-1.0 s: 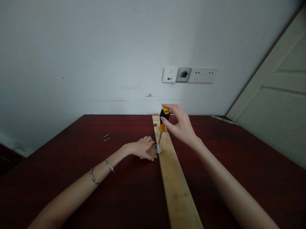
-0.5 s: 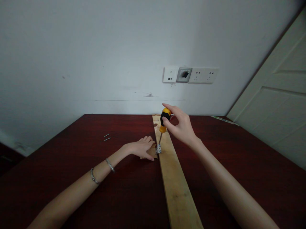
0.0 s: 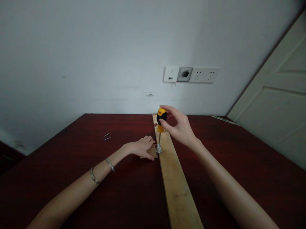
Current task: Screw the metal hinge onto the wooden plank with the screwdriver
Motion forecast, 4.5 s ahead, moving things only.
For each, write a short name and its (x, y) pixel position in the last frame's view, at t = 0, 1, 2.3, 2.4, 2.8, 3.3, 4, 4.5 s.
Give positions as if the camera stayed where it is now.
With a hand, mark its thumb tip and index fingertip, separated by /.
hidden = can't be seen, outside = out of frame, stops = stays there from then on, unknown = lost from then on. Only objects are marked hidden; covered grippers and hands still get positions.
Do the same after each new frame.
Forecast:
right hand: (162, 120)/(159, 108) (160, 122)/(160, 104) (161, 120)/(158, 108) (157, 121)/(159, 108) (161, 121)/(159, 107) (162, 121)/(160, 104) (161, 120)/(158, 107) (160, 120)/(164, 102)

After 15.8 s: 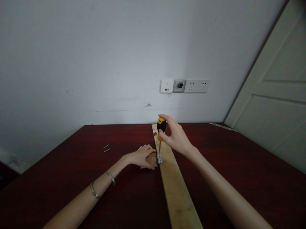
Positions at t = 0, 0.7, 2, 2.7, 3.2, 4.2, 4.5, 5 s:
yellow and black screwdriver: (161, 135) (160, 135) (160, 135) (173, 134) (177, 152) (182, 162) stops
long wooden plank: (173, 178) (173, 178) (173, 178) (173, 178) (173, 178) (173, 183) stops
left hand: (155, 171)/(157, 153) (155, 171)/(157, 153) (154, 171)/(156, 154) (160, 158)/(160, 157) (159, 155)/(159, 156) stops
right hand: (160, 131)/(158, 116) (157, 132)/(155, 118) (159, 129)/(157, 117) (169, 124)/(169, 114) (170, 141)/(167, 138) (176, 147)/(172, 142) stops

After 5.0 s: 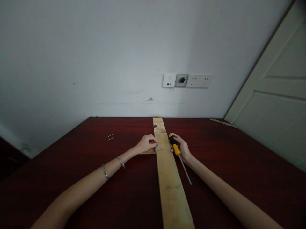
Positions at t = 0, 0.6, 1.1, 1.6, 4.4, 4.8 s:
yellow and black screwdriver: (177, 151) (176, 151) (176, 151) (176, 151) (170, 147) (175, 144)
left hand: (157, 144)/(157, 145) (155, 143)/(156, 143) (156, 143)/(156, 144) (156, 144)/(156, 145) (129, 127)/(130, 127) (100, 135)/(98, 136)
right hand: (174, 138)/(171, 134) (172, 138)/(169, 134) (172, 138)/(169, 134) (172, 138)/(169, 134) (157, 144)/(156, 136) (159, 139)/(159, 131)

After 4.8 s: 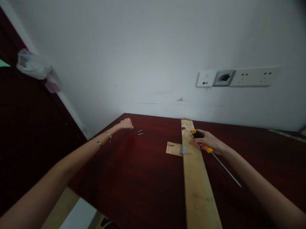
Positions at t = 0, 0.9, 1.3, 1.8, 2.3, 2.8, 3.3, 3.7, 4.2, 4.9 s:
yellow and black screwdriver: (210, 150) (224, 142) (210, 130) (197, 122) (194, 123) (196, 124) (195, 127) (196, 128) (194, 129) (192, 129)
left hand: (132, 128)/(131, 129) (136, 129)/(136, 127) (169, 130)/(172, 124) (177, 154)/(181, 142) (177, 156)/(180, 144) (178, 157)/(182, 145) (180, 157)/(182, 147) (181, 156)/(182, 147) (182, 155)/(182, 147) (183, 154)/(182, 147)
right hand: (190, 141)/(190, 133) (205, 124)/(206, 120) (210, 112)/(210, 110) (196, 112)/(202, 104) (192, 114)/(203, 107) (193, 116)/(203, 107) (192, 118)/(201, 109) (194, 120)/(202, 111) (191, 122)/(199, 112) (188, 123)/(197, 113)

